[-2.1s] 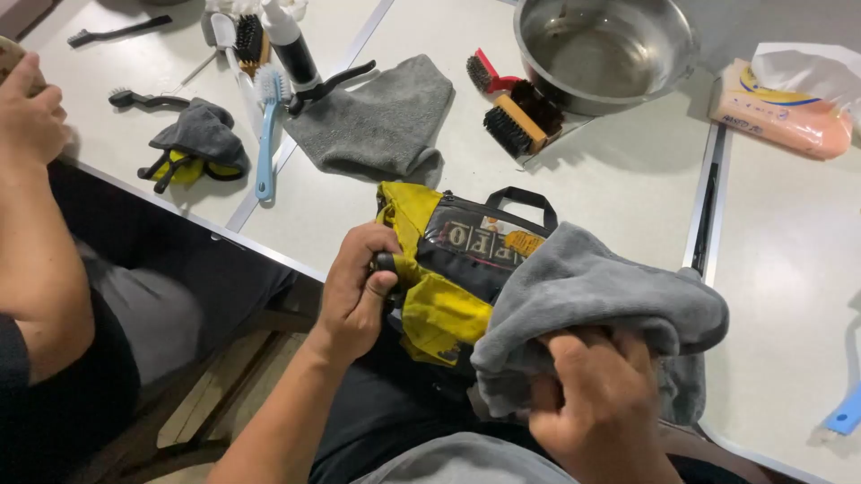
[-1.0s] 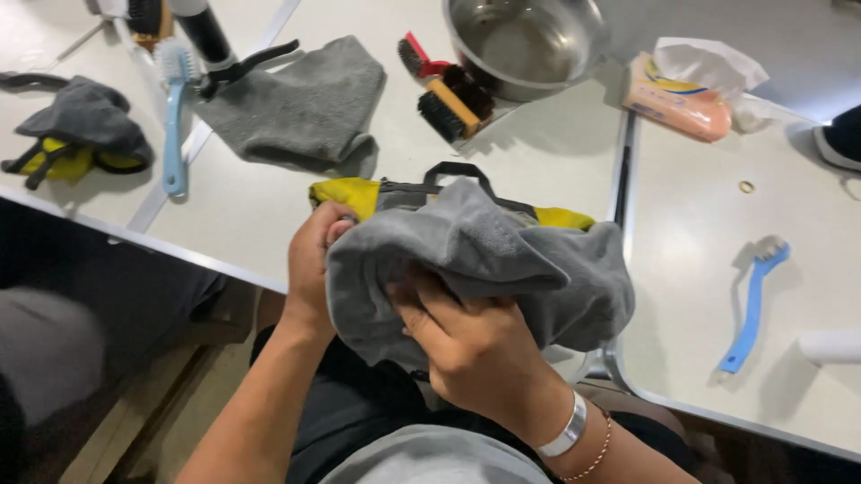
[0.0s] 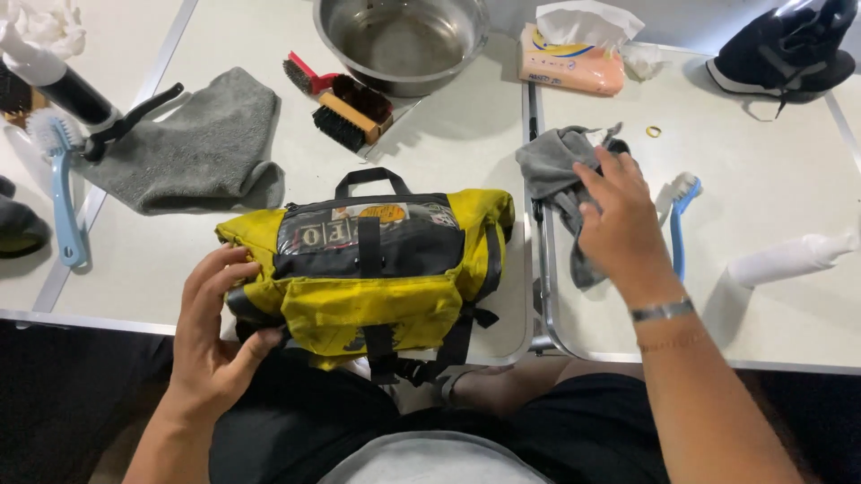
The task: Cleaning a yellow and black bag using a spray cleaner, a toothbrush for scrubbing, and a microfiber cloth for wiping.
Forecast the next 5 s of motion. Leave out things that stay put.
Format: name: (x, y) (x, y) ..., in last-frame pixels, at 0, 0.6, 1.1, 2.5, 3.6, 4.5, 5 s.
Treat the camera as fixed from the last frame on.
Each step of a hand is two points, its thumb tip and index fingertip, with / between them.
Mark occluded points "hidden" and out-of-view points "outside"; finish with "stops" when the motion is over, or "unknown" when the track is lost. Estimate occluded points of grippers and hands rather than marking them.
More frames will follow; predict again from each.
yellow and black bag: (374, 276) (394, 243) (387, 244) (386, 239) (399, 242) (390, 239) (400, 244)
gray microfiber cloth: (568, 181) (590, 194) stops
left hand: (272, 329)/(254, 270) (260, 194)/(278, 209) (256, 178)/(298, 201) (273, 244)/(269, 227) (294, 264)/(302, 284) (325, 312)/(339, 322) (346, 334)/(351, 356)
right hand: (590, 207)/(579, 164) (507, 215)/(485, 175) (508, 224)/(486, 221) (495, 240)/(496, 219) (496, 179)/(489, 158) (378, 333)/(387, 287) (393, 302)/(407, 297)

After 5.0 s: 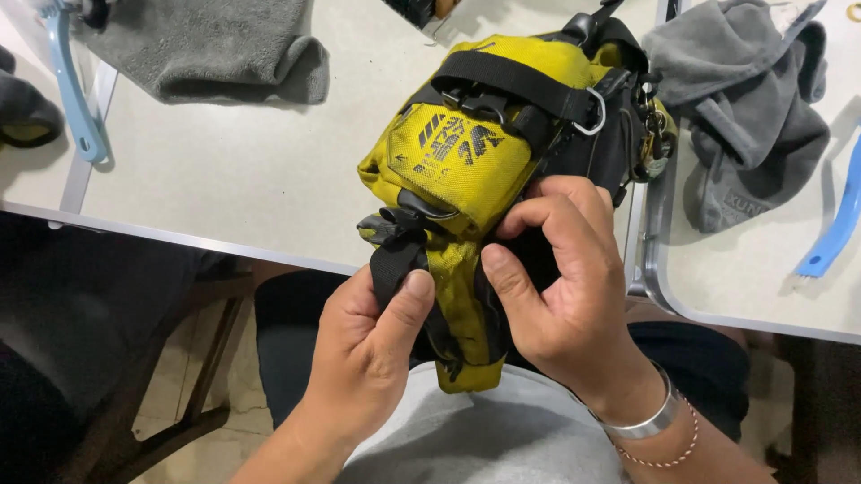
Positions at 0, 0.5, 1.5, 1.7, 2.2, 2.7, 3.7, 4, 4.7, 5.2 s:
yellow and black bag: (504, 161) (518, 169) (547, 190) (566, 195) (585, 169) (580, 138) (568, 94) (561, 87) (565, 39) (562, 47)
left hand: (423, 278)/(425, 301) (447, 305)/(423, 306) (321, 293)/(309, 266) (587, 146)/(584, 95) (645, 97)/(631, 100) (628, 41)/(605, 50) (540, 247)/(511, 283) (502, 197)/(506, 235) (520, 131)/(516, 157) (534, 158)/(520, 150)
right hand: (493, 245)/(510, 238) (498, 307)/(514, 265) (624, 196)/(632, 147) (619, 198)/(634, 153) (654, 191)/(636, 155) (632, 195)/(667, 130) (584, 212)/(609, 246) (614, 157)/(602, 214) (579, 101)/(593, 158) (600, 108)/(589, 168)

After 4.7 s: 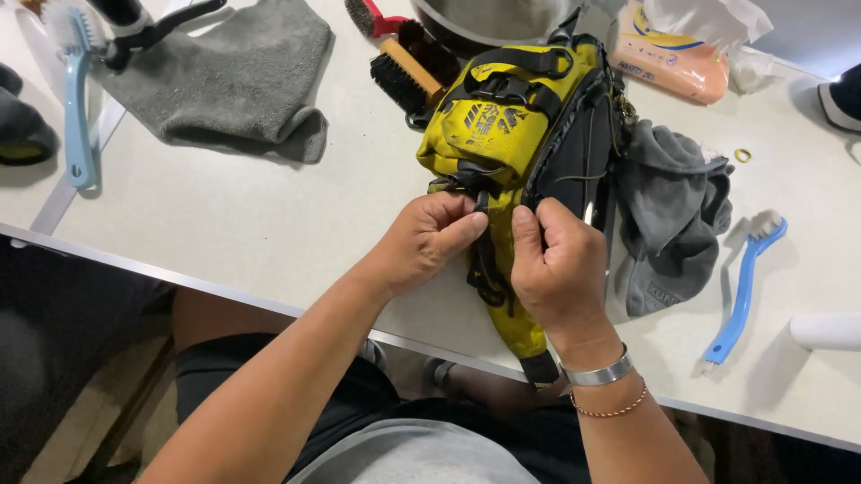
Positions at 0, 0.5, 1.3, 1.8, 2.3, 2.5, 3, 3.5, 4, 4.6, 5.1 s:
yellow and black bag: (522, 155) (518, 163) (525, 155) (519, 157) (523, 156) (516, 170) (520, 165) (508, 165) (489, 156) (501, 166) (507, 169)
white pump bottle of cleaner: (827, 332) (827, 332) (827, 332) (827, 332) (827, 332) (827, 332) outside (604, 308) (516, 260) (808, 323) (846, 340)
left hand: (482, 219)/(477, 239) (491, 245)/(480, 237) (477, 196)/(472, 243) (461, 205)/(461, 242) (453, 216)/(452, 252) (447, 217)/(445, 249) (462, 210)/(429, 240) (464, 208)/(435, 246) stops
right hand: (529, 204)/(539, 249) (545, 211)/(535, 257) (529, 211)/(521, 257) (526, 215)/(517, 259) (514, 224)/(523, 259) (605, 225)/(601, 248) (835, 305)/outside (566, 319)/(608, 245) (493, 283)/(502, 213) (790, 304)/outside (816, 329)/outside

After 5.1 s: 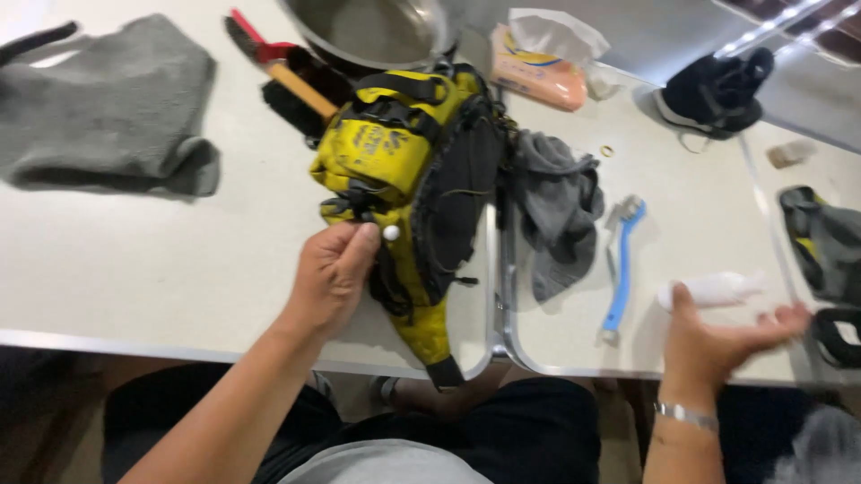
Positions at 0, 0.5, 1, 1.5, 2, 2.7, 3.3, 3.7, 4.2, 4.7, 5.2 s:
yellow and black bag: (410, 181) (401, 179) (400, 180) (392, 175) (395, 176) (400, 179) (402, 178) (407, 182) (394, 174) (384, 169) (386, 170)
blue long-handled scrub brush: (623, 269) (623, 269) (496, 307) (450, 308) (454, 315) (431, 267) (435, 266) (480, 299) (475, 222) (448, 220) (464, 210)
left hand: (373, 227)/(354, 264) (372, 226)/(351, 263) (374, 227)/(351, 264) (369, 226)/(347, 263) (371, 229)/(346, 265) (372, 228)/(354, 266) (378, 239)/(358, 274) (391, 256)/(372, 277) (354, 224)/(349, 253) (352, 231)/(354, 255) (355, 236)/(343, 263)
right hand: (680, 287)/(797, 305) (612, 254)/(638, 239) (496, 325)/(485, 324) (456, 346)/(443, 356) (463, 361)/(453, 375) (439, 318)/(427, 329) (441, 308)/(433, 325) (473, 326)/(460, 342) (483, 230)/(493, 267) (444, 223)/(483, 240) (461, 212)/(488, 227)

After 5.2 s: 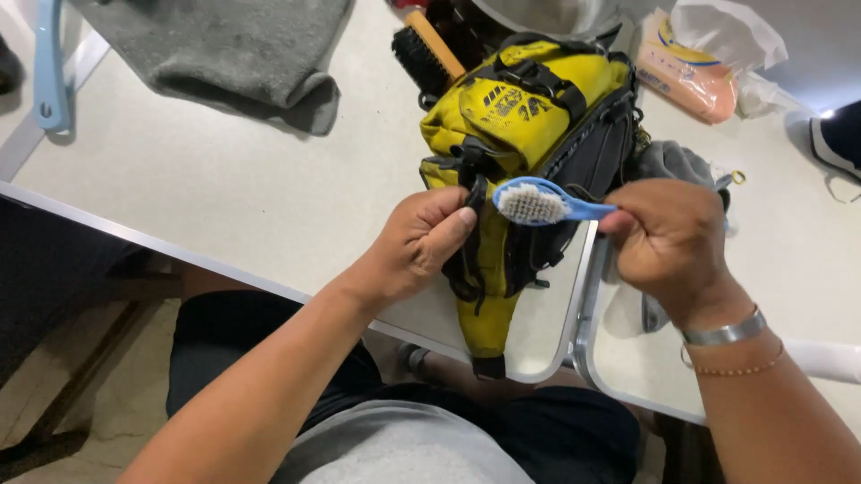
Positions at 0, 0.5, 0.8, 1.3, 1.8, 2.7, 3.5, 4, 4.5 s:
blue long-handled scrub brush: (599, 212) (572, 214) (561, 245) (566, 250) (592, 246) (558, 260) (560, 255) (556, 259) (550, 252)
left hand: (475, 214)/(453, 239) (476, 194)/(461, 231) (465, 196)/(445, 229) (464, 199)/(430, 232) (464, 201)/(427, 232) (461, 203)/(433, 231) (460, 204)/(442, 229) (460, 200)/(440, 230) (463, 202)/(429, 228)
right hand: (599, 215)/(613, 236) (575, 217)/(553, 267) (572, 256)/(571, 202) (591, 264)/(547, 213) (611, 252)/(577, 199) (582, 277)/(534, 233) (578, 267)/(547, 224) (580, 284)/(528, 222) (549, 269)/(554, 228)

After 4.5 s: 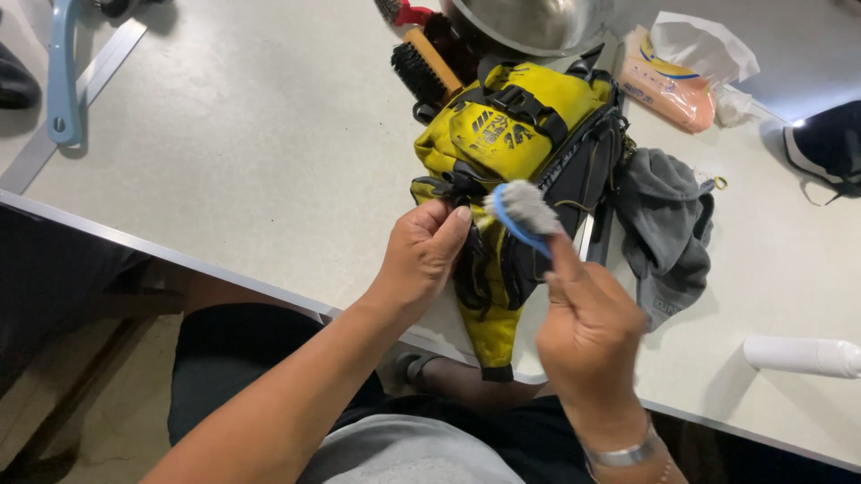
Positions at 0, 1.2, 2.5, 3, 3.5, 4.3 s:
yellow and black bag: (518, 172) (513, 174) (521, 181) (513, 172) (517, 171) (528, 186)
blue long-handled scrub brush: (554, 258) (549, 300) (579, 289) (574, 243) (596, 244) (577, 229)
left hand: (468, 212)/(435, 237) (469, 222)/(454, 245) (468, 241)/(472, 259) (471, 243)/(448, 266) (476, 261)/(473, 215) (490, 236)/(487, 199)
right hand: (553, 275)/(557, 234) (573, 315)/(536, 269) (591, 287)/(562, 311) (545, 250)/(600, 280) (531, 281)/(587, 280) (530, 256)/(564, 253)

